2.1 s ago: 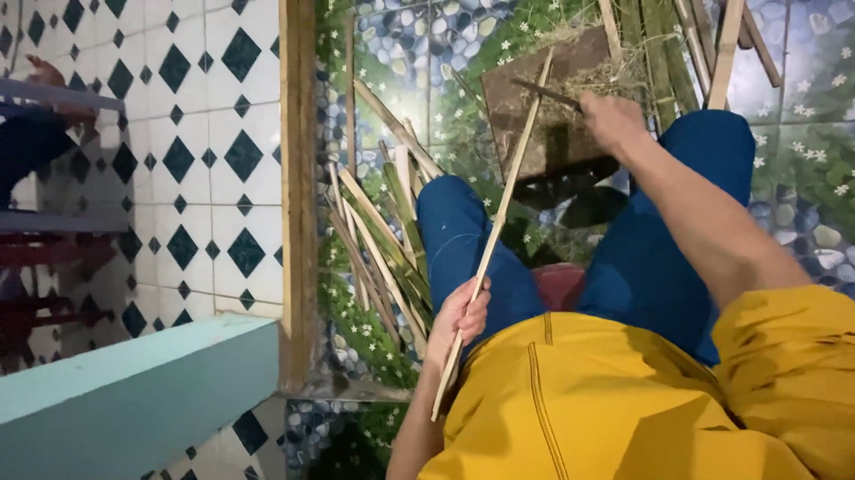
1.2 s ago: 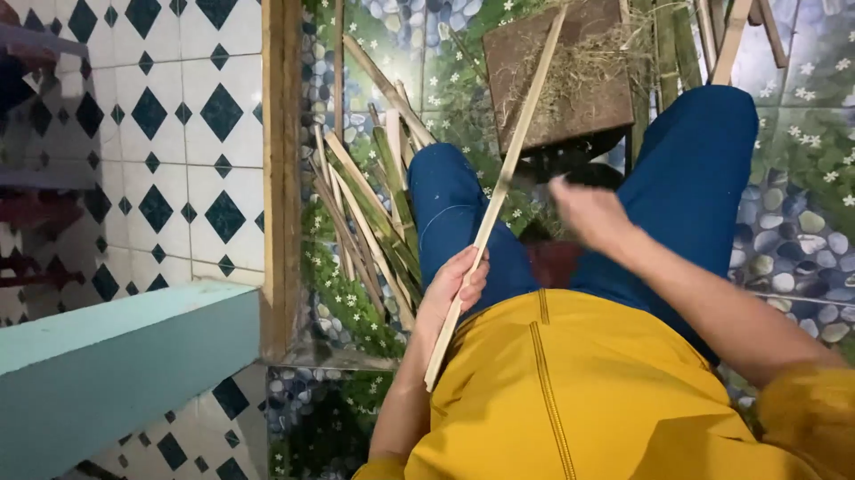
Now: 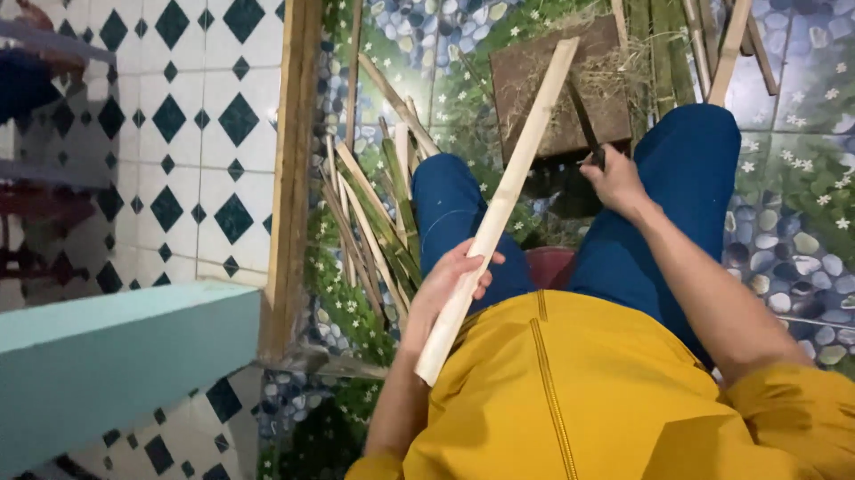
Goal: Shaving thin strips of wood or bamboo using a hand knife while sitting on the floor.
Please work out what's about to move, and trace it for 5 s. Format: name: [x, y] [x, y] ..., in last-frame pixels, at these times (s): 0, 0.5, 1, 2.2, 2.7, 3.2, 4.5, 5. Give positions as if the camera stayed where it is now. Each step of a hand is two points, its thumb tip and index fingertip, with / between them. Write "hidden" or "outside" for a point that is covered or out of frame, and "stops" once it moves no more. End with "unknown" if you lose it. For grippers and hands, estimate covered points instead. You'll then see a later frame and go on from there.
long flat bamboo slat: [500, 209] [501, 216] [499, 226] [374, 62] [428, 165] [526, 200] [494, 228] [495, 216]
dark-bladed hand knife: [586, 127] [568, 134] [561, 125] [587, 134] [568, 121] [588, 100] [523, 179] [550, 143]
left hand: [485, 261]/[493, 241] [481, 277]/[485, 238] [497, 225]/[501, 204] [386, 81]/[391, 23] [446, 142]/[467, 128] [485, 216]/[495, 181] [497, 241]/[490, 210] [502, 219]/[499, 188]
right hand: [584, 167]/[587, 164] [550, 162]/[551, 164] [528, 168]/[534, 169] [545, 174]/[555, 179] [540, 134]/[524, 130] [550, 130]/[556, 128] [565, 190]/[552, 179] [578, 164]/[575, 156]

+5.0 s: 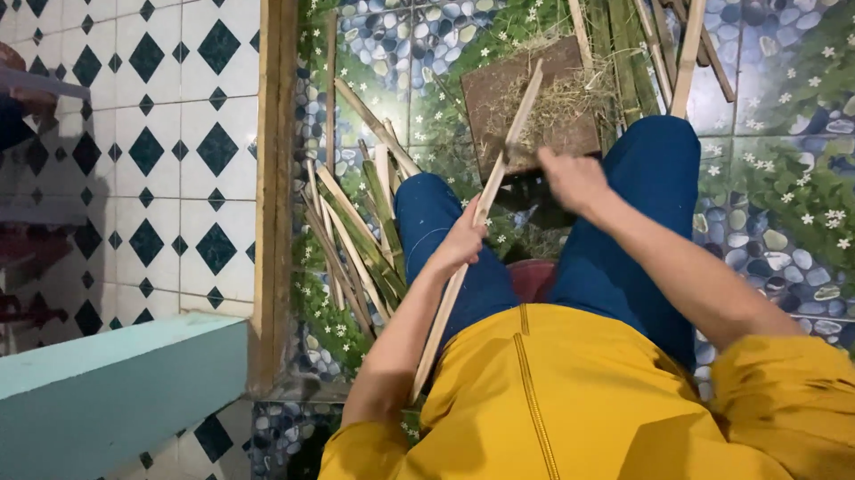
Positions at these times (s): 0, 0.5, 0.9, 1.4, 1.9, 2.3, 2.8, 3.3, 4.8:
long flat bamboo slat: [476, 227] [481, 219] [481, 216] [479, 220] [478, 216] [474, 217] [469, 230] [476, 228] [465, 245]
dark-bladed hand knife: [524, 153] [526, 154] [533, 141] [531, 135] [565, 75] [522, 164] [516, 173] [523, 150] [542, 95]
left hand: [482, 229]/[478, 199] [478, 230]/[481, 205] [480, 229]/[480, 205] [479, 229]/[481, 207] [473, 235]/[482, 205] [476, 228]/[479, 215] [478, 222]/[478, 216] [487, 227]/[489, 227] [481, 229]/[481, 232]
right hand: [552, 172]/[548, 165] [552, 169]/[553, 167] [556, 163]/[551, 154] [552, 159]/[553, 146] [583, 106]/[586, 105] [540, 183]/[540, 158] [549, 195]/[545, 180] [550, 166]/[552, 168] [568, 134]/[568, 121]

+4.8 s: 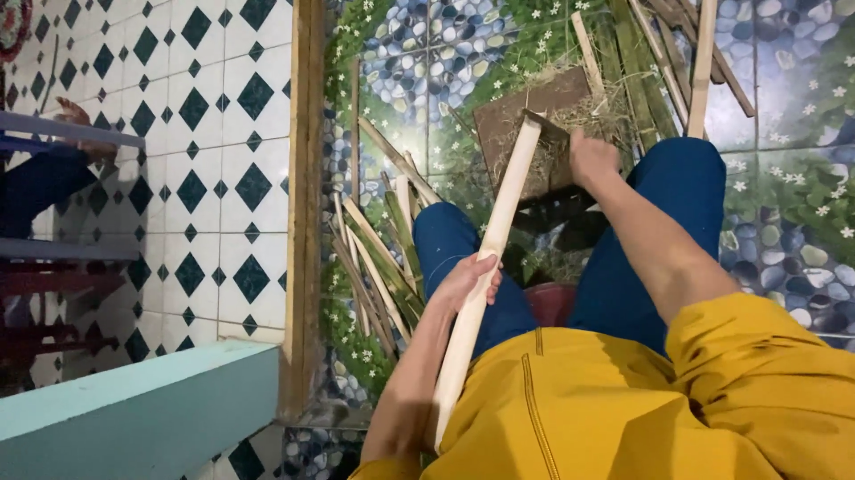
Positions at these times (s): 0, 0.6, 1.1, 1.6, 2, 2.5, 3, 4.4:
long flat bamboo slat: [484, 273] [494, 257] [497, 252] stops
dark-bladed hand knife: [553, 127] [565, 178] [508, 231] [526, 191] [534, 170] [525, 159] [528, 139] [556, 94]
left hand: [498, 257]/[499, 260] [497, 236]/[509, 241] [500, 239]/[499, 249] [498, 233]/[509, 237] [497, 232]/[508, 235] [495, 233]/[508, 236] [493, 232]/[505, 236] [498, 234]/[503, 242]
right hand: [581, 161]/[581, 150] [561, 192]/[576, 195] [549, 236]/[536, 227] [558, 213]/[555, 207] [561, 193]/[562, 189] [562, 176]/[559, 169] [559, 159]/[552, 152] [588, 128]/[580, 117]

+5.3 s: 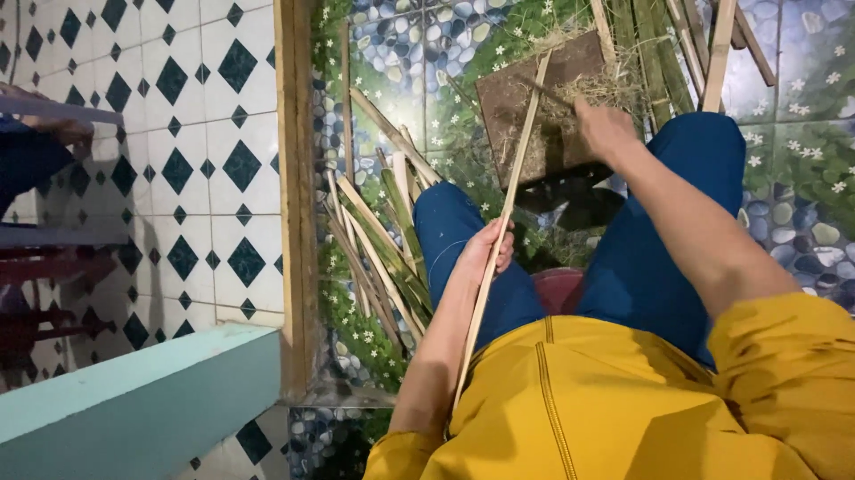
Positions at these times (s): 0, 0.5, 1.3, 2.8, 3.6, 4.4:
dark-bladed hand knife: [556, 97] [538, 154] [537, 170] [543, 161] [539, 179] [542, 153]
left hand: [501, 219]/[513, 223] [502, 220]/[513, 225] [506, 218]/[513, 226] [513, 236]/[507, 213] [498, 247]/[493, 226] [501, 250]/[502, 225]
right hand: [581, 128]/[583, 126] [563, 178]/[561, 164] [578, 185]/[566, 166] [572, 187]/[568, 175] [575, 198]/[564, 188] [581, 177]/[576, 165]

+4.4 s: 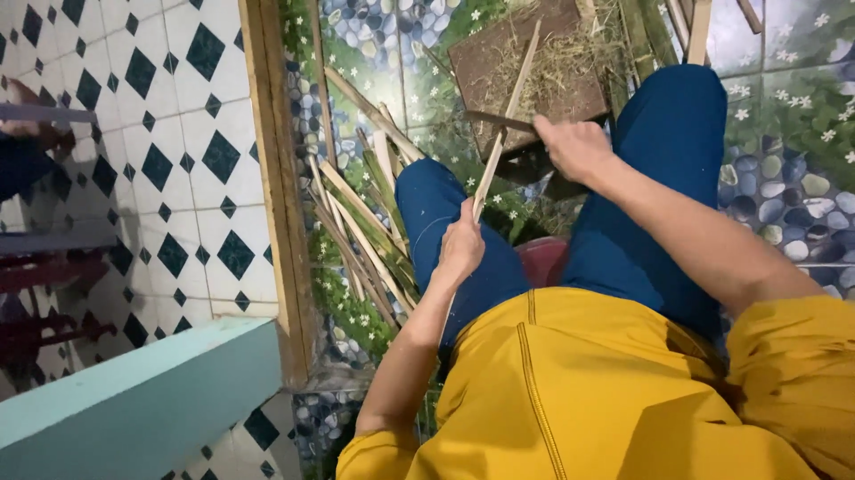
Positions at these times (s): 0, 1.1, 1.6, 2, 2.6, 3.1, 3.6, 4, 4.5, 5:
dark-bladed hand knife: [512, 123] [561, 50] [518, 148] [531, 107] [549, 72] [543, 78] [548, 60] [544, 83] [505, 163] [503, 178]
left hand: [475, 225]/[475, 200] [474, 230]/[474, 202] [472, 236]/[473, 199] [469, 236]/[472, 198] [469, 225]/[472, 201] [475, 222]/[474, 202] [476, 222]/[476, 208] [477, 219]/[473, 206] [477, 205]/[481, 200] [477, 205]/[479, 196]
right hand: [553, 145]/[546, 133] [586, 90]/[586, 80] [560, 159]/[549, 154] [562, 128]/[559, 127] [588, 97]/[572, 96] [573, 112]/[569, 102] [566, 101]/[571, 92] [565, 121]/[567, 109] [539, 179]/[533, 167] [540, 189]/[535, 178]

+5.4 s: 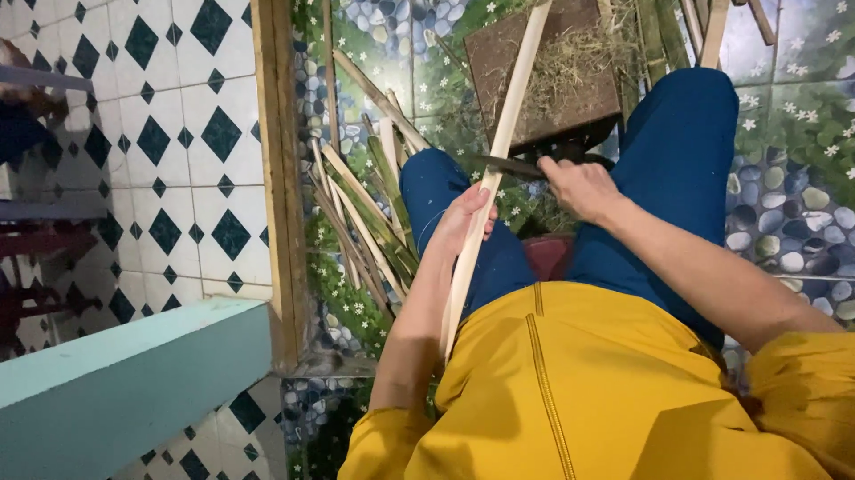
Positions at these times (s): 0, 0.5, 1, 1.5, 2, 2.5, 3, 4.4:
dark-bladed hand knife: [518, 167] [529, 139] [550, 89] [522, 129] [519, 148] [512, 160] [528, 122] [528, 121]
right hand: [553, 184]/[548, 171] [553, 159]/[551, 150] [581, 124]/[582, 115] [561, 152]/[559, 141] [551, 164]/[548, 155] [545, 175]/[540, 162] [553, 150]/[557, 137] [556, 151]/[563, 138]

